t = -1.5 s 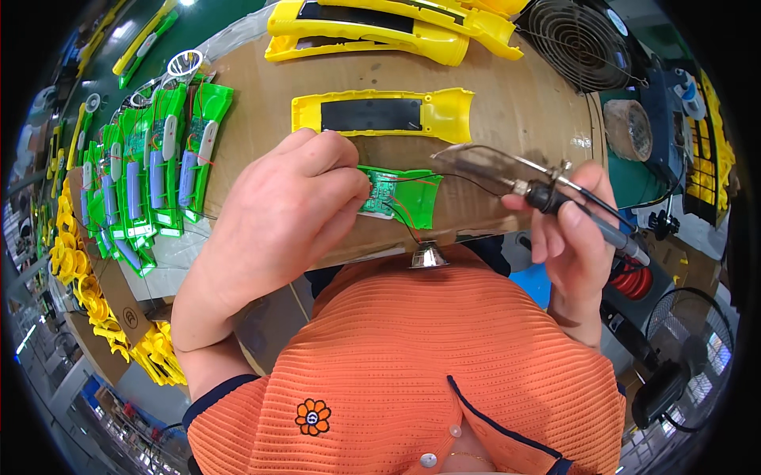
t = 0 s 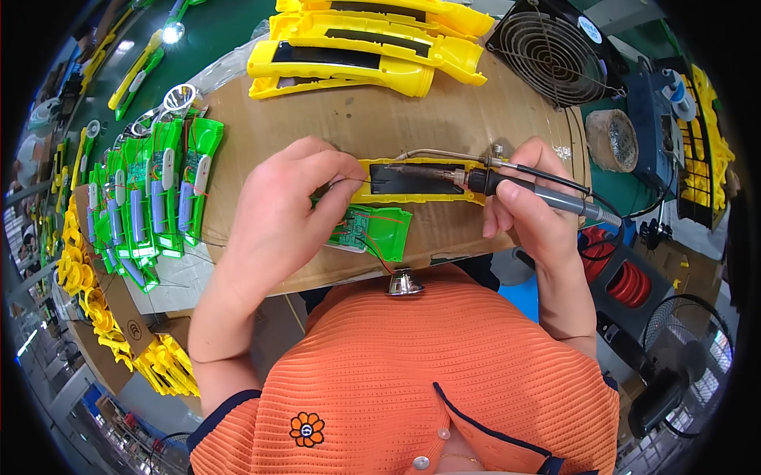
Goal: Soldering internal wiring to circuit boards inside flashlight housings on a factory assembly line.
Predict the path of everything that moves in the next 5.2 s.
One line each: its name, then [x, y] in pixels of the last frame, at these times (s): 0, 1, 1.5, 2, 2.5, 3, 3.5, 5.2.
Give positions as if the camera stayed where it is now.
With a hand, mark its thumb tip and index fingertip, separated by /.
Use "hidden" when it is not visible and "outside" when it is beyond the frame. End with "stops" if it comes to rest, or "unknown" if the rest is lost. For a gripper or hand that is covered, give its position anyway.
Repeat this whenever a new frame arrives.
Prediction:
soldering iron with solder feed tube: [487, 182] [464, 191] [469, 185] [513, 182] [520, 191] [535, 200] [515, 202] [510, 206]
left hand: [343, 182]/[346, 173] [350, 175]/[360, 171] [352, 177]/[359, 172] [353, 176]/[355, 172] [363, 217]/[375, 202] [408, 194]/[411, 185] [406, 187]/[397, 188] [412, 185]/[396, 189]
right hand: [504, 184]/[514, 174] [474, 195]/[489, 185] [483, 183]/[493, 178] [533, 184]/[533, 175] [541, 196]/[540, 187] [556, 207]/[556, 195] [530, 206]/[536, 200] [522, 211]/[531, 206]

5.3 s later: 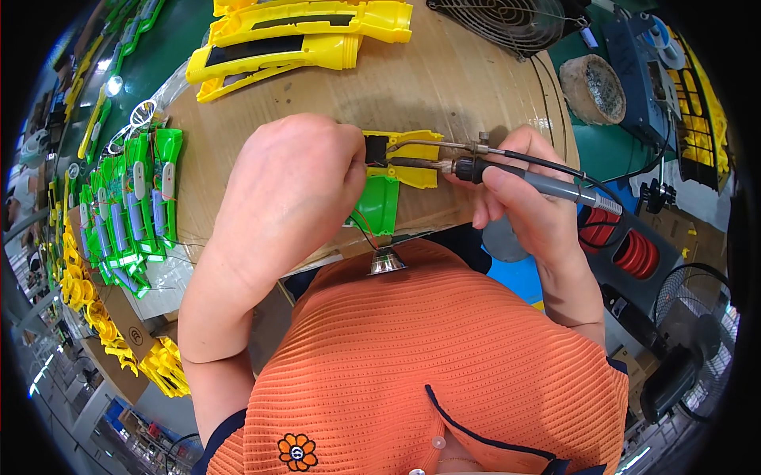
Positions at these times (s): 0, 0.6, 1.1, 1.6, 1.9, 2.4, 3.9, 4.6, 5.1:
soldering iron with solder feed tube: [473, 170] [478, 131] [484, 129] [495, 122] [509, 135] [467, 208] [414, 208] [528, 135] [536, 135]
yellow flashlight shell with solar panel: [371, 152] [360, 136] [345, 125] [321, 127] [321, 127] [321, 127] [321, 127] [330, 133] [246, 99]
green flashlight shell with circuit board, battery and reflector: [371, 205] [371, 205] [371, 205] [371, 205] [299, 186] [299, 188] [327, 181] [309, 186] [243, 139]
left hand: [352, 159]/[338, 165] [337, 147]/[329, 148] [322, 147]/[315, 141] [398, 256]/[417, 221] [231, 232]/[250, 208] [269, 228]/[276, 214] [293, 205]/[292, 197] [275, 140]/[295, 105] [175, 182]/[182, 120]
right hand: [488, 173]/[500, 166] [504, 139]/[504, 136] [510, 136]/[515, 135] [521, 129]/[521, 132] [539, 139]/[534, 140] [486, 213]/[493, 196] [428, 220]/[447, 204] [550, 142]/[549, 147] [558, 141]/[557, 147]

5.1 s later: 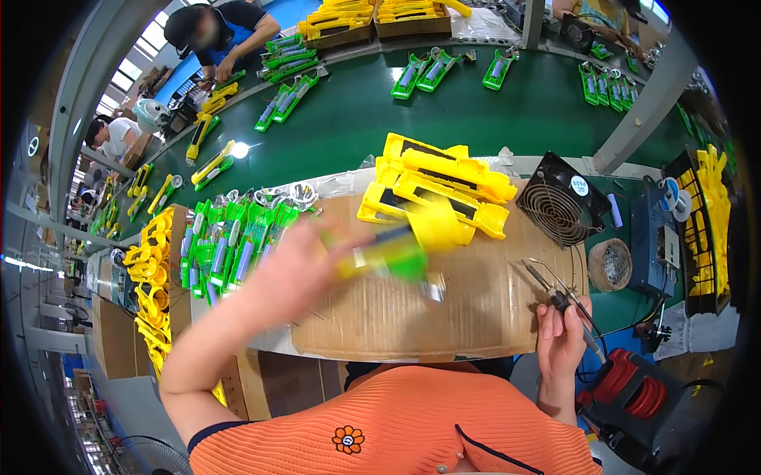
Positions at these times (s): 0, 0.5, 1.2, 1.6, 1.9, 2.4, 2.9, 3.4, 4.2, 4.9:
soldering iron with solder feed tube: [560, 302] [562, 302] [563, 304] [566, 304] [560, 310] [563, 303] [553, 335] [484, 342] [464, 338] [484, 334]
yellow flashlight shell with solar panel: [398, 237] [306, 117] [280, 136] stops
green flashlight shell with circuit board, battery and reflector: [386, 261] [306, 131] [282, 145] stops
yellow flashlight shell with solar panel: [446, 202] [446, 202] [427, 273] [419, 269] stops
green flashlight shell with circuit board, battery and reflector: [295, 97] [295, 97] [295, 97] [295, 97] [292, 89] [304, 97] [397, 319] [407, 322] stops
left hand: [325, 263]/[358, 231] [294, 143]/[297, 105] [385, 289]/[394, 277] [282, 85]/[277, 89] [278, 113]/[275, 105] [263, 135]/[262, 106] [375, 325]/[385, 296] [390, 327]/[395, 320] stops
right hand: [573, 306]/[572, 310] [573, 307]/[574, 309] [574, 311]/[574, 311] [578, 311]/[578, 310] [568, 317]/[570, 314] [574, 309]/[574, 306] [564, 341]/[564, 330] [495, 346]/[506, 336] [473, 344]/[484, 335] [494, 339]/[503, 331]

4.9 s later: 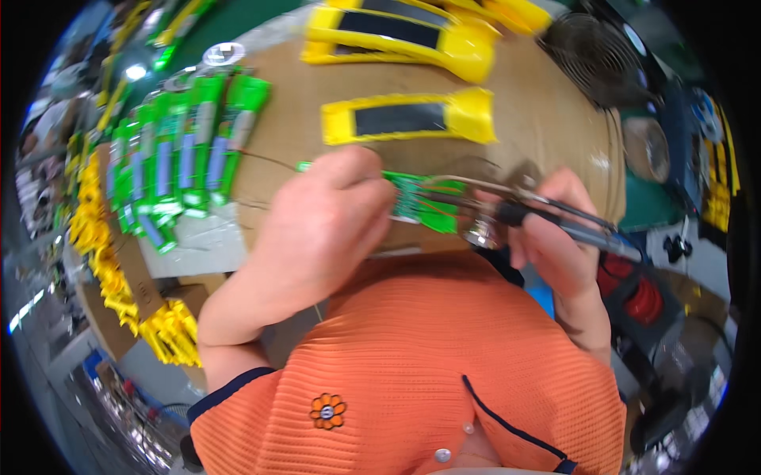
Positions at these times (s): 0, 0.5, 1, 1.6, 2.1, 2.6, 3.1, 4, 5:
soldering iron with solder feed tube: [514, 213] [565, 181] [581, 187] [541, 137] [536, 169] [508, 168] [508, 165] [557, 175] [568, 189]
yellow flashlight shell with solar panel: [407, 118] [407, 118] [421, 113] [410, 117] [467, 156] [462, 157] [462, 157] [462, 157] [474, 150]
left hand: [379, 214]/[378, 206] [381, 213]/[379, 208] [435, 163]/[438, 150] [351, 137]/[353, 128] [400, 139]/[405, 136] [398, 137]/[404, 134] [398, 137]/[402, 134] [396, 142]/[400, 131] [465, 157]/[458, 155]
right hand: [530, 221]/[540, 210] [590, 192]/[587, 183] [600, 195]/[598, 188] [563, 148]/[568, 141] [554, 176]/[561, 167] [523, 175]/[536, 170] [524, 170]/[535, 167] [571, 184]/[579, 174] [583, 199]/[589, 190]

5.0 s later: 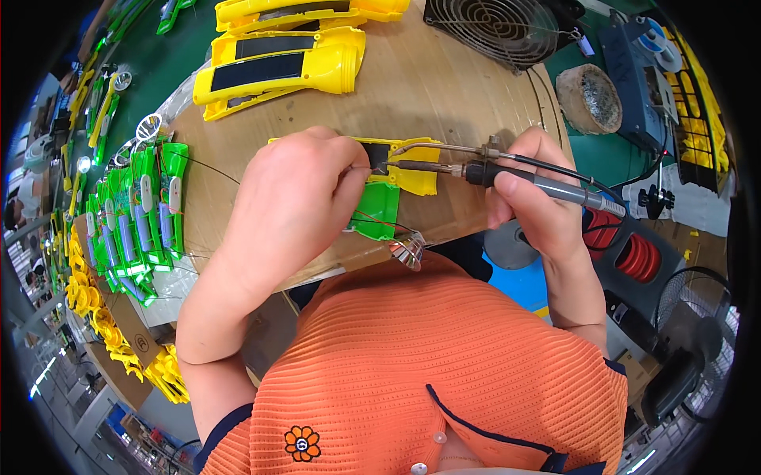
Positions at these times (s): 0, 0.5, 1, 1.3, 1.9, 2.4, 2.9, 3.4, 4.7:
soldering iron with solder feed tube: [483, 173] [464, 174] [467, 175] [486, 170] [460, 128] [491, 199] [494, 175] [504, 188] [429, 228]
yellow flashlight shell with solar panel: [371, 160] [376, 161] [376, 161] [376, 161] [360, 140] [333, 145] stops
green flashlight shell with circuit board, battery and reflector: [369, 210] [369, 210] [369, 210] [369, 210] [369, 210] [369, 210] [369, 210] [369, 210] [343, 195]
left hand: [357, 172]/[351, 171] [356, 170]/[345, 171] [357, 167]/[346, 169] [358, 169]/[346, 170] [346, 158]/[331, 161] [221, 200]/[214, 193] [321, 188]/[320, 147] [226, 228]/[153, 181] [315, 224]/[315, 216]
right hand: [502, 180]/[512, 167] [478, 181]/[492, 174] [480, 184]/[496, 175] [501, 178]/[514, 166] [487, 137]/[493, 143] [513, 205]/[519, 193] [517, 184]/[522, 172] [526, 195]/[529, 178] [444, 237]/[463, 221]

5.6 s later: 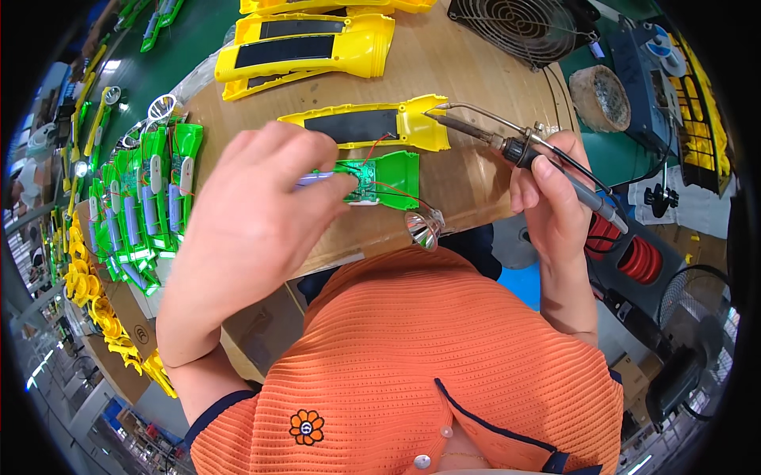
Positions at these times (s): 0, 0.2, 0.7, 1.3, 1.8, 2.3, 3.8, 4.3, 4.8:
soldering iron with solder feed tube: [520, 152] [531, 148] [539, 147] [540, 147] [540, 143] [544, 145] [490, 221] [438, 212] [425, 214]
yellow flashlight shell with solar panel: [363, 125] [364, 125] [349, 160] [176, 14] [130, 79] stops
green flashlight shell with circuit board, battery and reflector: [354, 182] [348, 181] [352, 196] [184, 33] [150, 71] stops
yellow flashlight shell with solar panel: [300, 52] [300, 52] [300, 52] [300, 52] [315, 50] [326, 125] stops
green flashlight shell with circuit board, battery and reflector: hidden hidden outside outside outside outside [335, 199] stops
left hand: [326, 203]/[338, 178] [313, 140]/[323, 104] [292, 219]/[307, 148] [172, 54]/[166, 17] [256, 81]/[276, 33] [173, 40]/[172, 37] [317, 225]/[324, 209] [313, 212]/[313, 206] [312, 208]/[310, 204]
right hand: [539, 160]/[542, 155] [547, 157]/[551, 154] [557, 155]/[558, 153] [558, 153]/[560, 156] [559, 150]/[560, 151] [562, 151]/[563, 153] [516, 227]/[521, 205] [455, 220]/[474, 203] [438, 225]/[457, 208]

